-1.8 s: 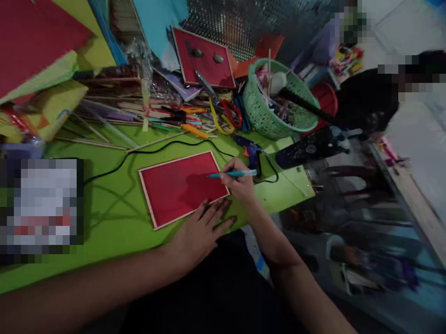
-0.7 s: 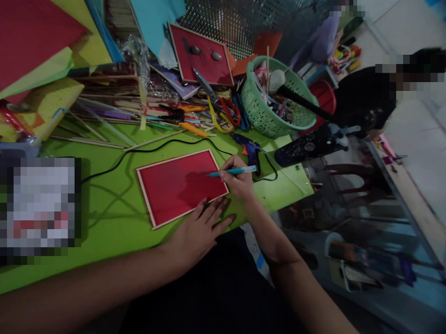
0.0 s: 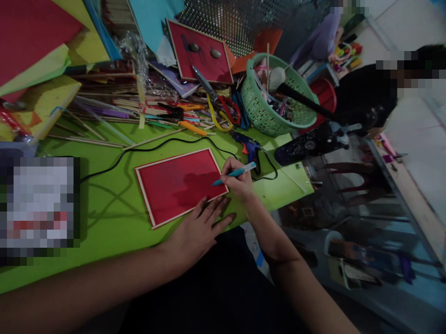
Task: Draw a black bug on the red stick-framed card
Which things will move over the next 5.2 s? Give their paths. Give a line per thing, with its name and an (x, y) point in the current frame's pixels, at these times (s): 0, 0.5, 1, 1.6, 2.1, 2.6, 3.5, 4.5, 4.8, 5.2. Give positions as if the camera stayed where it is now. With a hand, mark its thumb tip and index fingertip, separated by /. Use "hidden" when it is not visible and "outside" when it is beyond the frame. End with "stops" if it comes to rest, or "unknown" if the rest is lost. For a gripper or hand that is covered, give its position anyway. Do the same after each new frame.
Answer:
teal pen: (234, 174) (232, 169) (231, 169) (233, 170) (234, 172) (235, 173) (234, 173) (236, 174) (241, 173) (238, 183)
right hand: (219, 177)/(224, 179) (219, 168)/(225, 171) (218, 168)/(223, 170) (219, 170)/(224, 172) (220, 173)/(226, 176) (221, 174)/(226, 177) (219, 174)/(225, 177) (221, 176)/(227, 178) (226, 171)/(230, 172) (225, 183)/(229, 182)

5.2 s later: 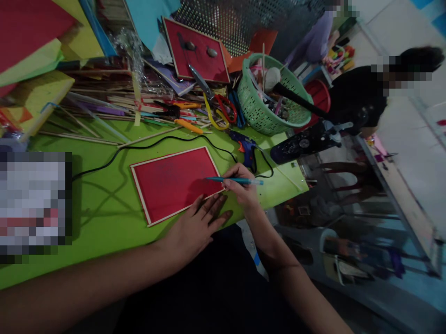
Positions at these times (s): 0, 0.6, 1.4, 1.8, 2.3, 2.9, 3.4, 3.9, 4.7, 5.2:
teal pen: (234, 181) (233, 182) (234, 184) (234, 184) (234, 184) (234, 184) (233, 184) (232, 184) (225, 180) (225, 180)
right hand: (221, 181)/(225, 180) (219, 180)/(226, 181) (219, 182)/(225, 183) (219, 182)/(224, 184) (219, 182)/(224, 184) (218, 182)/(223, 184) (218, 182)/(223, 184) (218, 182)/(222, 185) (209, 180)/(214, 181) (211, 179)/(215, 180)

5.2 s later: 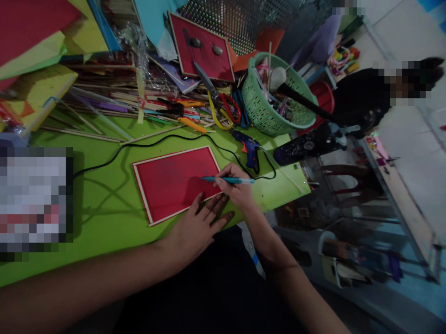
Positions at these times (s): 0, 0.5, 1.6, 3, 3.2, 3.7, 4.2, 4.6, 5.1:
teal pen: (228, 180) (232, 180) (240, 181) (238, 181) (240, 180) stops
right hand: (214, 179)/(218, 180) (218, 178)/(223, 180) (225, 178)/(231, 182) (224, 178)/(230, 183) (225, 177)/(231, 180) (226, 173)/(232, 177) stops

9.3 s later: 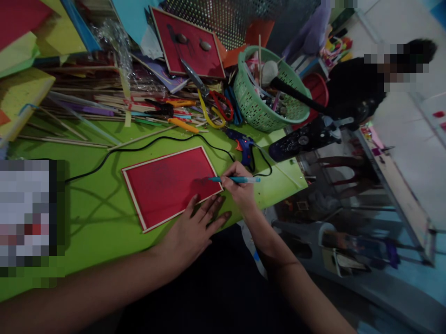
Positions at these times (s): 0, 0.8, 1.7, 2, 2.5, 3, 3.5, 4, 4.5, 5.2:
teal pen: (233, 180) (244, 175) (243, 175) (246, 175) (244, 177) (244, 177) (243, 178) (211, 199) (210, 201) (209, 204)
red stick-framed card: (173, 186) (173, 186) (177, 183) (185, 181) (182, 175) (191, 178) (191, 181) (192, 182) (190, 184) (189, 186)
left hand: (211, 239)/(228, 213) (215, 214)/(221, 202) (152, 157)/(154, 158) (154, 155)/(156, 149) (160, 150)/(156, 146) (171, 154)/(173, 151) (168, 162)/(171, 157) (167, 165)/(173, 156) (166, 169)/(176, 157) (162, 169)/(175, 162)
right hand: (221, 176)/(226, 180) (230, 168)/(234, 170) (232, 171)/(233, 169) (235, 173)/(236, 170) (233, 175)/(234, 172) (233, 173)/(233, 171) (231, 174)/(230, 171) (188, 204)/(194, 199) (186, 204)/(195, 202) (185, 208)/(193, 204)

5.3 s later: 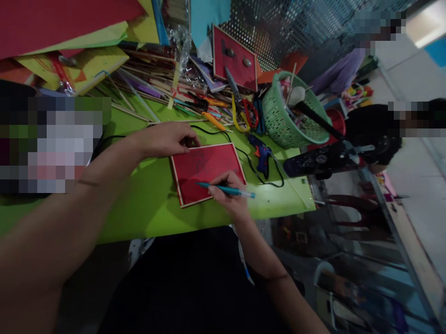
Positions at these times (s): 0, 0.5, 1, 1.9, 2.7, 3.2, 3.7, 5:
teal pen: (226, 190) (227, 190) (231, 187) (226, 181) stops
left hand: (186, 152)/(197, 151) (186, 153)/(195, 152) (188, 144)/(196, 144) stops
right hand: (205, 187)/(211, 187) (206, 187)/(214, 188) (212, 181)/(218, 182) (205, 180)/(212, 179) stops

